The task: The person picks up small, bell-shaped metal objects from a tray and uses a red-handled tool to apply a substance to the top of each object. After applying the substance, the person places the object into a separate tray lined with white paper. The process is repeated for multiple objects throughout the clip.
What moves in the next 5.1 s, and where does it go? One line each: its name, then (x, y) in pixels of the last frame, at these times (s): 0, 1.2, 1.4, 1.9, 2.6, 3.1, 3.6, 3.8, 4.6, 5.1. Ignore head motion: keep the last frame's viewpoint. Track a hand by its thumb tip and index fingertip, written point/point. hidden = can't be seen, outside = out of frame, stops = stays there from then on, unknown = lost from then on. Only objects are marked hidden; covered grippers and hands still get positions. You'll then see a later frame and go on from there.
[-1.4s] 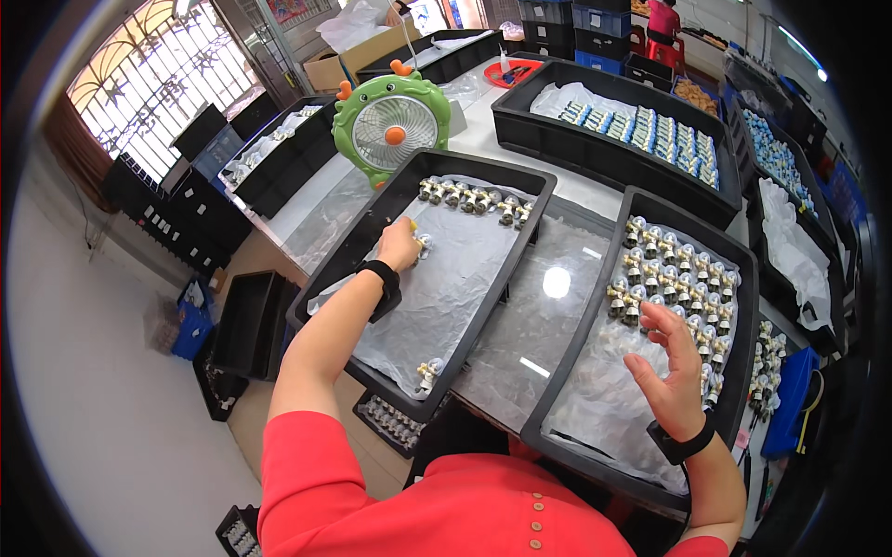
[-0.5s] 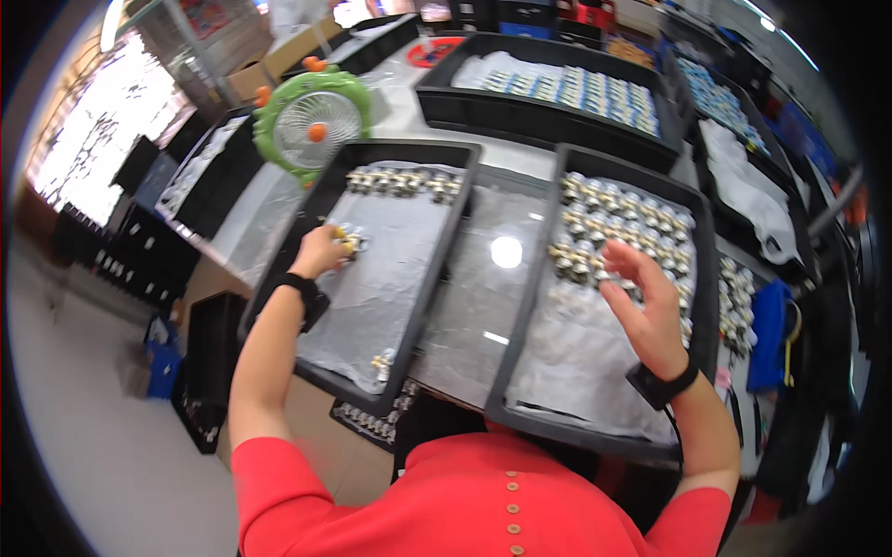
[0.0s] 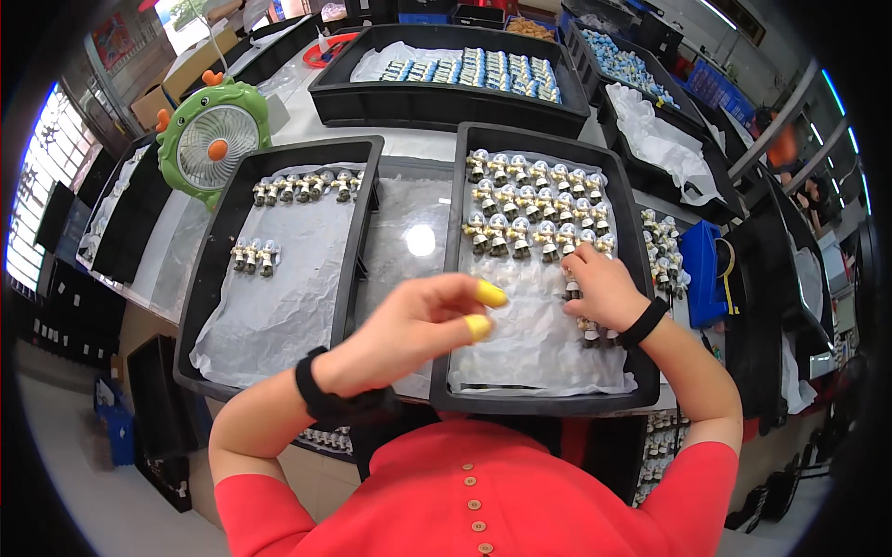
white and gold figurine: (573, 283) (485, 271) (482, 272) (483, 274) (484, 296) (482, 297) (484, 291) (482, 289) (481, 288) (477, 283)
left hand: (483, 324)/(497, 298) (482, 287)/(478, 247) (478, 289)/(471, 248) (487, 292)/(479, 253) (470, 272)/(500, 264) (462, 268)/(502, 265) (467, 270)/(502, 259) (466, 269)/(503, 262) (465, 271)/(499, 263) (457, 263)/(485, 248)
right hand: (574, 301)/(572, 269) (489, 310)/(492, 244) (485, 311)/(488, 246) (488, 318)/(494, 244) (483, 331)/(490, 241) (477, 352)/(495, 234) (479, 345)/(494, 231) (480, 341)/(494, 232) (481, 341)/(492, 234) (486, 322)/(489, 253)

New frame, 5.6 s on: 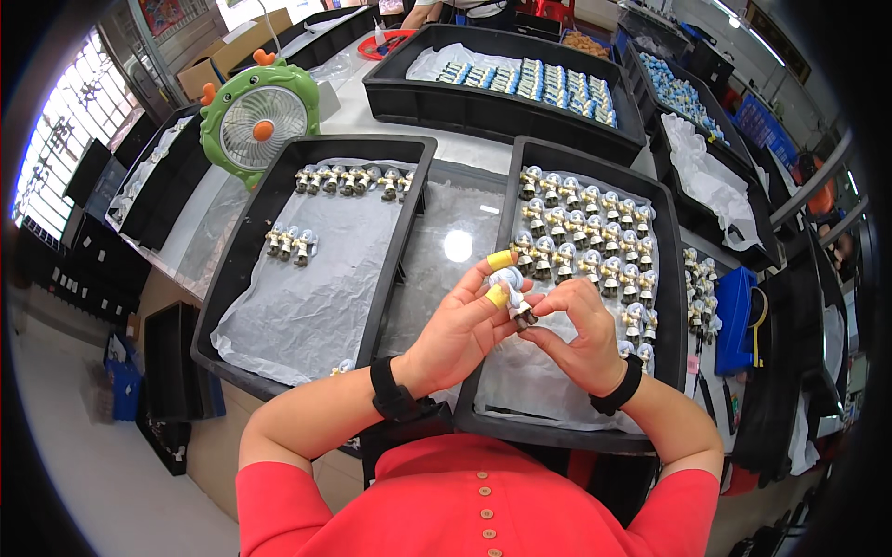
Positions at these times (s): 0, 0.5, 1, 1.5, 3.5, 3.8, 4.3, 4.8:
white and gold figurine: (513, 295) (522, 278) (527, 284) (524, 288) (533, 303) (521, 305) (360, 192) (322, 231)
left hand: (500, 283)/(510, 254) (506, 288)/(506, 248) (515, 309)/(513, 253) (512, 309)/(513, 254) (518, 301)/(521, 263) (547, 314)/(544, 271) (369, 196)/(367, 181) (325, 235)/(310, 236)
right hand: (527, 335)/(543, 309) (541, 313)/(549, 294) (544, 307)/(537, 299) (542, 309)/(532, 305) (554, 294)/(549, 292) (561, 311)/(547, 296) (580, 304)/(568, 292) (575, 303)/(561, 293)

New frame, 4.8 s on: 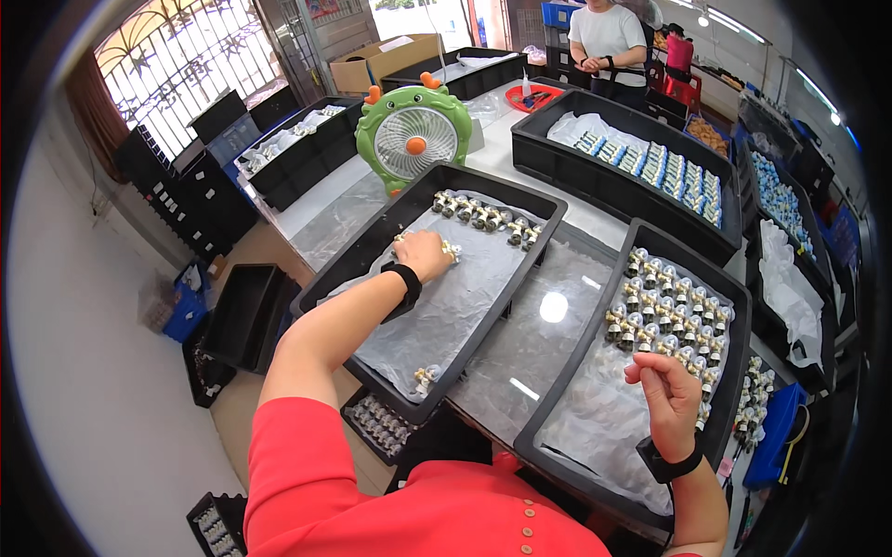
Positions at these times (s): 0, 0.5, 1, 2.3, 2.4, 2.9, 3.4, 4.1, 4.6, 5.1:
white and gold figurine: hidden hidden hidden (687, 396) (686, 392) (674, 400) (616, 360) stops
left hand: (448, 256)/(434, 252) (441, 273)/(431, 263) (444, 277)/(425, 268) (609, 416)/(612, 420) (607, 410)/(613, 411) (605, 392)/(616, 382) (600, 368)/(616, 346) (598, 371)/(611, 348) (600, 382)/(618, 352) (598, 370)/(614, 342)
right hand: (645, 371)/(637, 360) (639, 374)/(632, 362) (636, 373)/(630, 361) (685, 411)/(690, 391) (691, 394)/(693, 382) (673, 412)/(678, 389) (608, 381)/(624, 340) (605, 387)/(620, 345) stops

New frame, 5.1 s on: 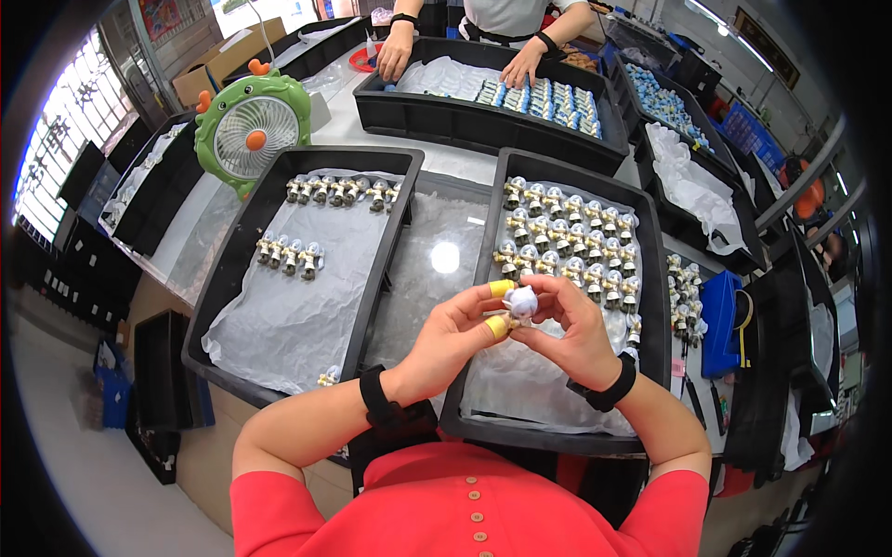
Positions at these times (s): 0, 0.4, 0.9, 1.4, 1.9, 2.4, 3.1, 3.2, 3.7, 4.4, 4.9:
left hand: (503, 321)/(512, 285) (490, 302)/(503, 283) (491, 299)/(500, 280) (489, 300)/(503, 294) (493, 310)/(505, 296) (496, 302)/(515, 298) (509, 323)/(523, 300) (508, 324)/(524, 299) (506, 319)/(526, 302) (500, 308)/(527, 317) (506, 322)/(506, 286)
right hand: (517, 336)/(523, 282) (516, 354)/(520, 274) (513, 354)/(514, 277) (517, 344)/(511, 283) (512, 348)/(520, 273) (521, 344)/(542, 257) (519, 344)/(545, 254) (518, 345)/(542, 253) (523, 341)/(541, 258) (516, 347)/(530, 279) (516, 349)/(526, 275)

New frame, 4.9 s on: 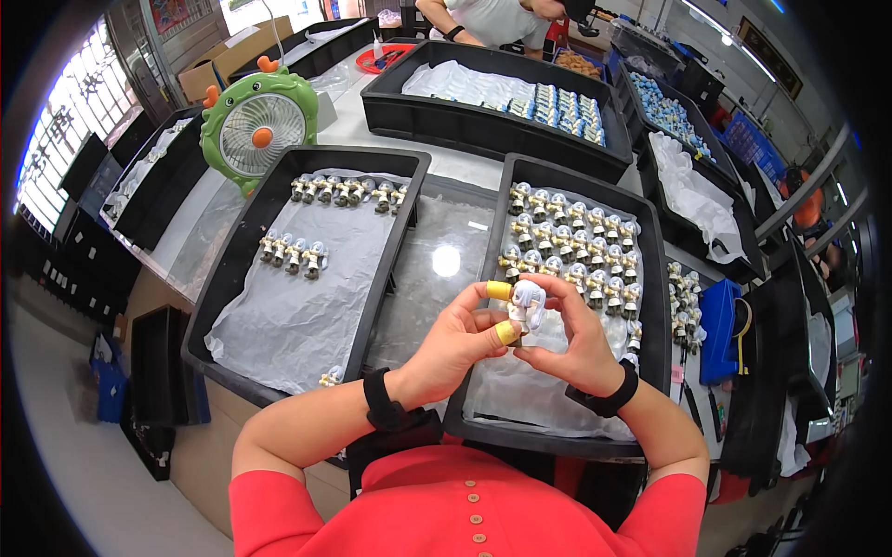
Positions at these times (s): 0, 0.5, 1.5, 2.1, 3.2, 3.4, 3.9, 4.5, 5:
white and gold figurine: (525, 309) (519, 311) (521, 310) (296, 213) (330, 259) stops
left hand: (512, 325)/(511, 290) (526, 343)/(517, 284) (522, 328)/(521, 290) (301, 215)/(303, 201) (312, 277)/(309, 273) (317, 282)/(309, 278) (320, 279)/(306, 280) (327, 286)/(311, 280) (321, 277)/(306, 280)
right hand: (520, 352)/(532, 279) (537, 327)/(530, 282) (550, 319)/(537, 288) (555, 306)/(545, 289) (552, 310)/(544, 296) stops

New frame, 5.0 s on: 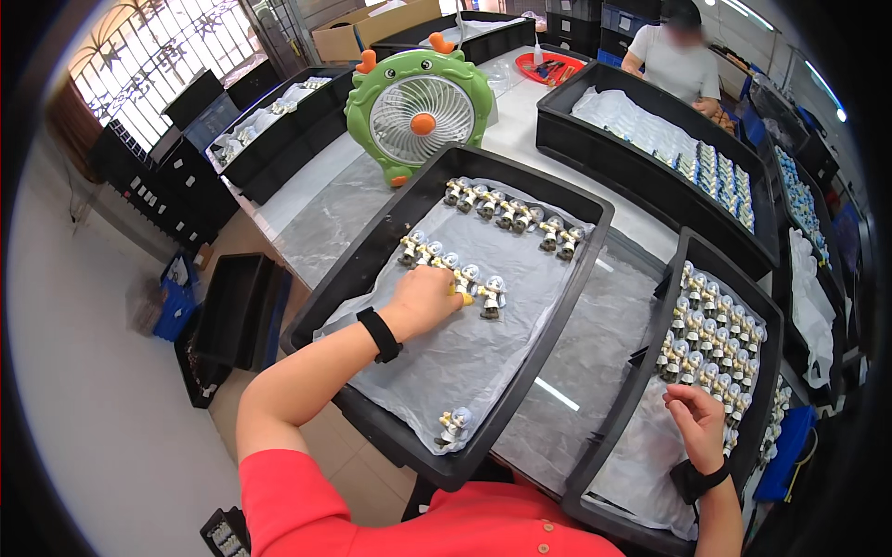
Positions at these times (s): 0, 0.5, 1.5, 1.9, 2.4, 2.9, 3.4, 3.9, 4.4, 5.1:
white and gold figurine: hidden hidden (690, 465) (699, 446) (674, 419) (656, 415) stops
left hand: (463, 300)/(444, 296) (480, 330)/(493, 311) unknown
right hand: (675, 405)/(672, 391) (707, 392)/(704, 377) (681, 487)/(700, 450) (690, 468)/(713, 427) (664, 450)/(704, 392) (653, 444)/(694, 385) (656, 436)/(678, 387) (655, 437)/(671, 380) (656, 432)/(671, 375) (645, 452)/(673, 374)

